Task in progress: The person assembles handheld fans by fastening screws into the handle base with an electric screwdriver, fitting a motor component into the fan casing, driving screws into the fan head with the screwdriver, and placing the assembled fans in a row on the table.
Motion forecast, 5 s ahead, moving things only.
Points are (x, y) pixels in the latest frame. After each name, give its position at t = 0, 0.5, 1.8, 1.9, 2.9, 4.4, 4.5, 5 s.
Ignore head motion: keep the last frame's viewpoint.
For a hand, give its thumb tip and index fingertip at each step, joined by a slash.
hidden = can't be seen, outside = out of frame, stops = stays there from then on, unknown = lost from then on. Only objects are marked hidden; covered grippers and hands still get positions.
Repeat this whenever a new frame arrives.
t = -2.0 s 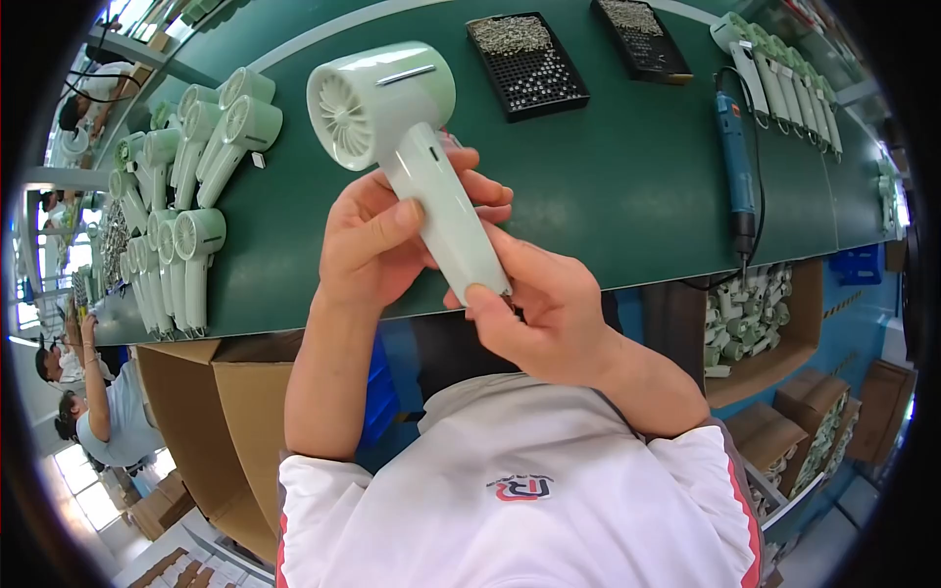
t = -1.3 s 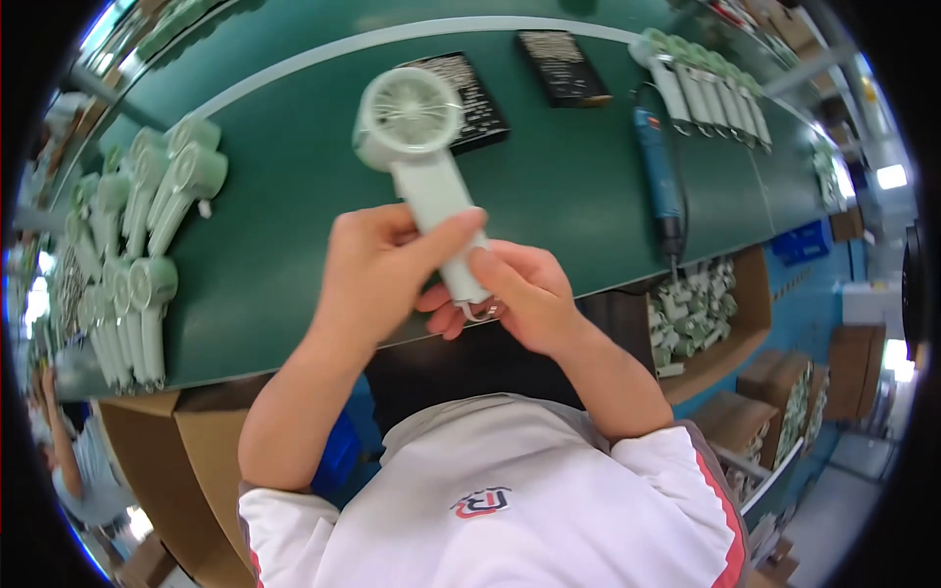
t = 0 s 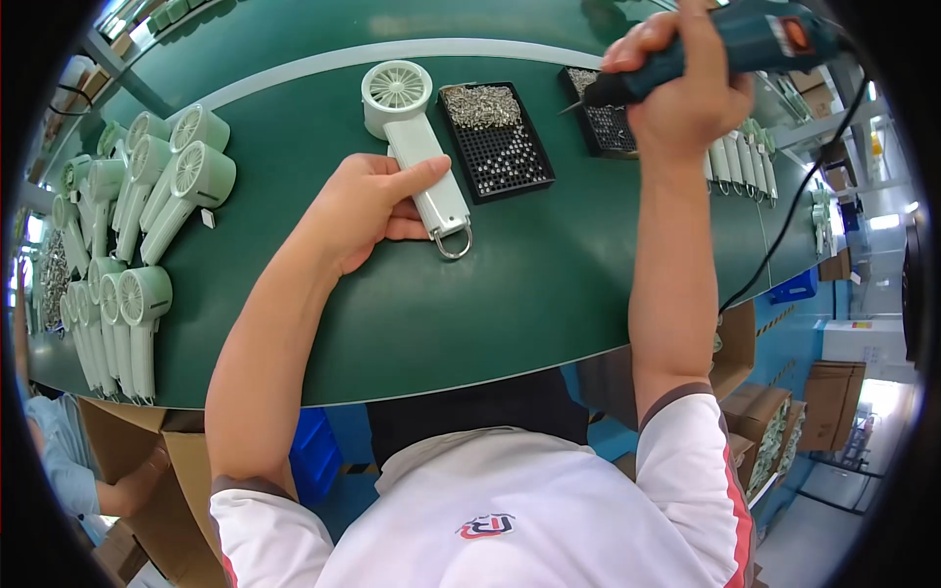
teal electric screwdriver: (706, 53) (651, 53) (547, 88) (547, 87) (560, 105) (642, 53) (640, 52) (624, 52)
right hand: outside outside/(606, 25) (526, 119)/(550, 105) (524, 119)/(549, 106) (534, 132)/(553, 114) (610, 3)/(593, 21) (608, 2)/(591, 20) (586, 2)/(571, 42)

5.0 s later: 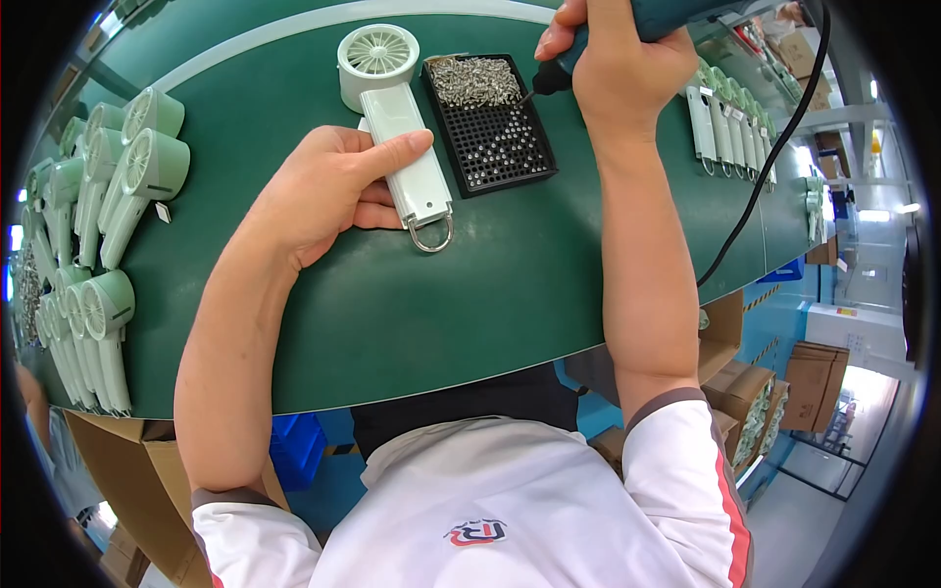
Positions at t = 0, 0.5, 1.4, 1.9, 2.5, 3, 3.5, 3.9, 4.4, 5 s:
mint green handheld fan: (396, 125) (395, 123) (397, 125) (400, 126) (405, 124) (386, 142) stops
teal electric screwdriver: (644, 18) (658, 14) (675, 107) (648, 97) (719, 118) (744, 139) (740, 165) (730, 168) (737, 168) (733, 160)
left hand: (430, 130)/(423, 167) (431, 131)/(423, 168) (438, 136)/(427, 170) (441, 138)/(431, 169) (455, 139)/(427, 175) (416, 173)/(369, 196) (449, 233)/(406, 211) (446, 228)/(437, 218) (440, 224)/(446, 202) (448, 227)/(451, 200)
right hand: outside/(579, 2) outside/(592, 2) (718, 14)/outside (695, 26)/outside (733, 51)/outside (714, 66)/(673, 35) (720, 97)/(679, 57) (725, 107)/(664, 57) (730, 104)/(682, 59) (717, 85)/(671, 69)

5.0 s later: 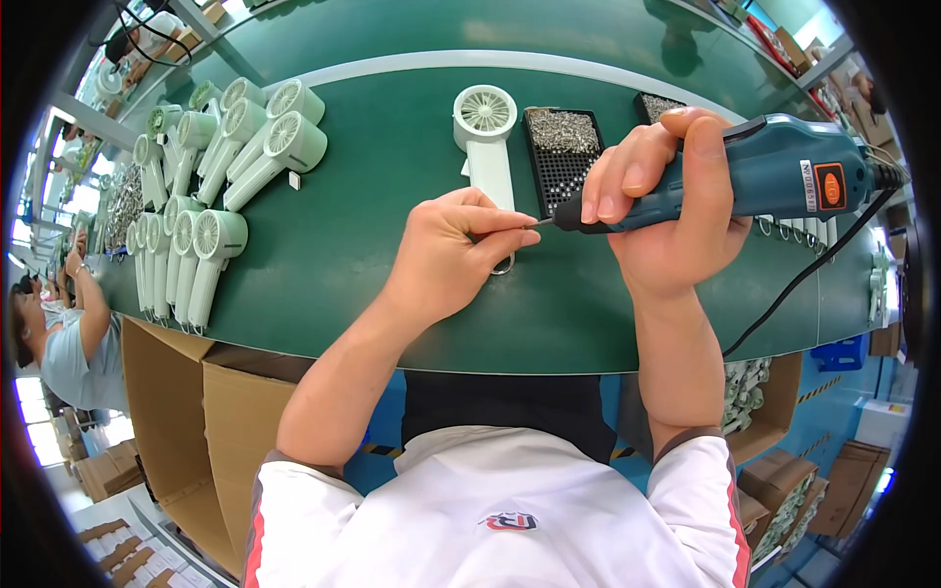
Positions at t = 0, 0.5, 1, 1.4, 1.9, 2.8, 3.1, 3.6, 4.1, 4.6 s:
mint green handheld fan: (488, 166) (491, 168) (502, 161) (506, 168) (494, 159) (501, 166) (502, 156) (478, 152) (457, 227) (494, 244)
teal electric screwdriver: (718, 179) (704, 171) (689, 179) (670, 182) (640, 163) (696, 168) (744, 247) (736, 254) (739, 274) (739, 274)
left hand: (527, 240)/(532, 220) (493, 203)/(455, 199) (529, 194)/(508, 207) (534, 202)/(516, 214) (531, 192)/(510, 210) (537, 205)/(517, 215) (536, 195)/(516, 198) (503, 191)/(466, 194) (471, 271)/(434, 272) (506, 312)/(469, 301)
right hand: (700, 124)/(669, 117) (687, 120)/(640, 93) (665, 130)/(620, 107) (653, 134)/(601, 104) (605, 124)/(571, 103) (674, 119)/(648, 115) (730, 244)/(740, 238) (719, 267)/(747, 252) (482, 261)/(479, 249) (493, 253)/(496, 274)

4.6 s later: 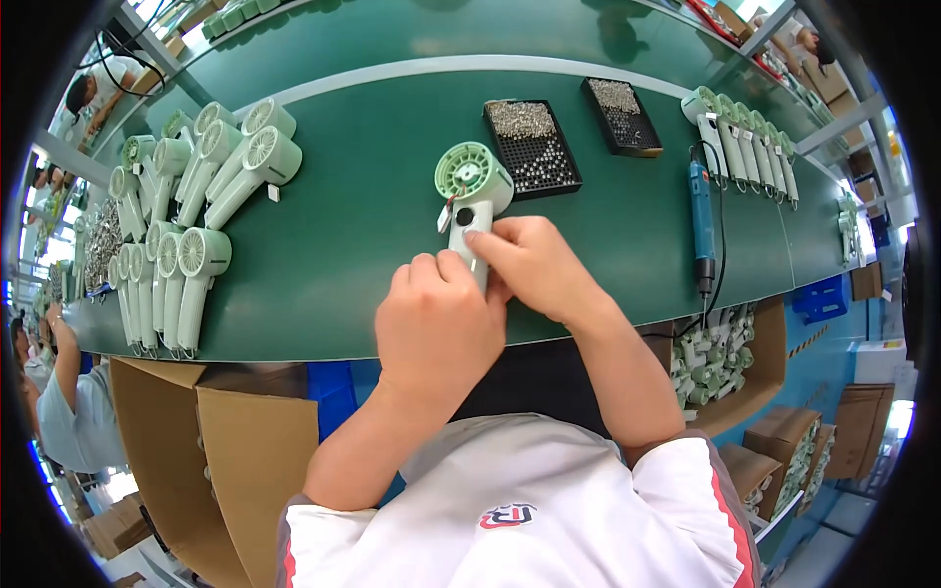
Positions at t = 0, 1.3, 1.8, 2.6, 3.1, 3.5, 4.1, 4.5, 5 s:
mint green handheld fan: (470, 225) (529, 237) (506, 243) (506, 240) (497, 249) (487, 247) (491, 251) (494, 254) (498, 256)
teal electric screwdriver: (701, 223) (701, 223) (701, 223) (701, 223) (703, 217) (704, 212) (795, 135) (637, 63) (620, 66)
left hand: (490, 289)/(454, 282) (464, 229)/(503, 158) (463, 223)/(494, 151) (477, 228)/(527, 159) (464, 242)/(503, 162) (457, 243)/(492, 173) (462, 240)/(495, 181) stops
right hand: (470, 237)/(474, 259) (555, 133)/(578, 120) (453, 198)/(486, 179) (497, 187)/(531, 162) (619, 158)/(638, 158) (686, 208)/(705, 228) (844, 122)/(812, 80) (633, 25)/(611, 42) (618, 19)/(605, 34)

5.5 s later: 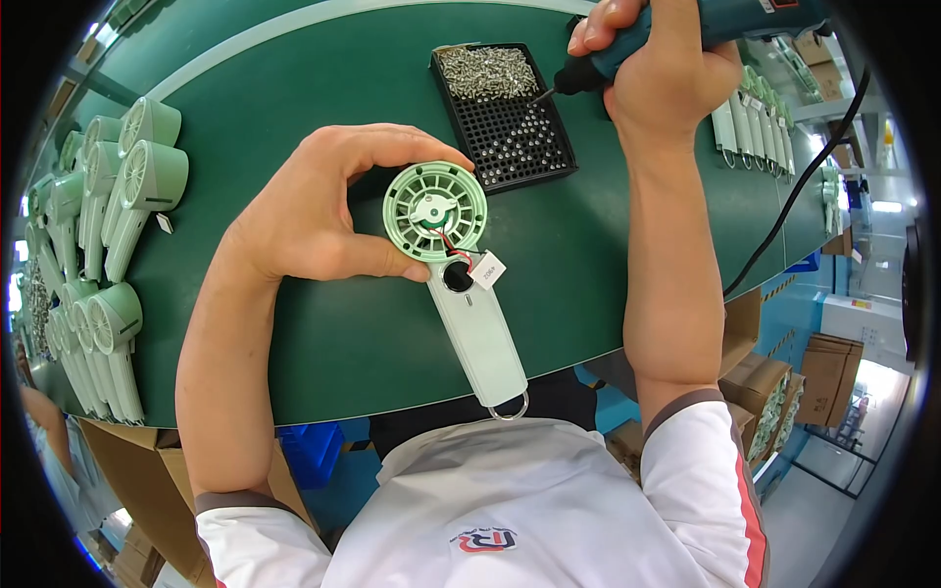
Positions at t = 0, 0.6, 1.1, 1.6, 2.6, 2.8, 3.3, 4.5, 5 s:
mint green handheld fan: (460, 285) (462, 283) (464, 283) (470, 279) (464, 271) (482, 280) (485, 269) (472, 281) (471, 281)
teal electric screwdriver: (684, 24) (671, 14) (688, 21) (739, 82) (615, 51) (639, 99) (539, 90) (696, 17) (684, 10)
left hand: (410, 274)/(459, 175) (415, 271)/(460, 173) (424, 267)/(466, 174) (428, 263)/(471, 172) (419, 255)/(461, 163) (443, 264)/(483, 173) (444, 267)/(467, 194) (431, 272)/(467, 176) (430, 272)/(467, 175)

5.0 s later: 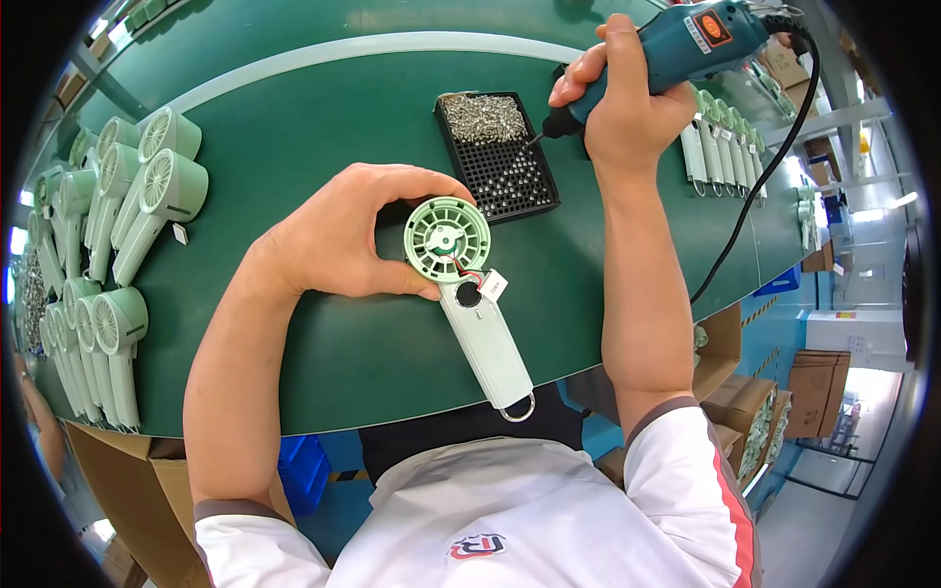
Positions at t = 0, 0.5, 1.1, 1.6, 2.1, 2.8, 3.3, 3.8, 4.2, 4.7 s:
teal electric screwdriver: (654, 62) (651, 61) (705, 94) (653, 93) (563, 62) (717, 73) (661, 68) (651, 64) (652, 68) (704, 101)
right hand: (610, 24)/(596, 36) (612, 22)/(596, 30) (738, 36)/(669, 10) (620, 27)/(539, 17) (440, 55)/(436, 59) (691, 20)/(658, 13) (627, 25)/(608, 32) (614, 27)/(597, 36) (612, 28)/(595, 38) (718, 53)/(660, 37)

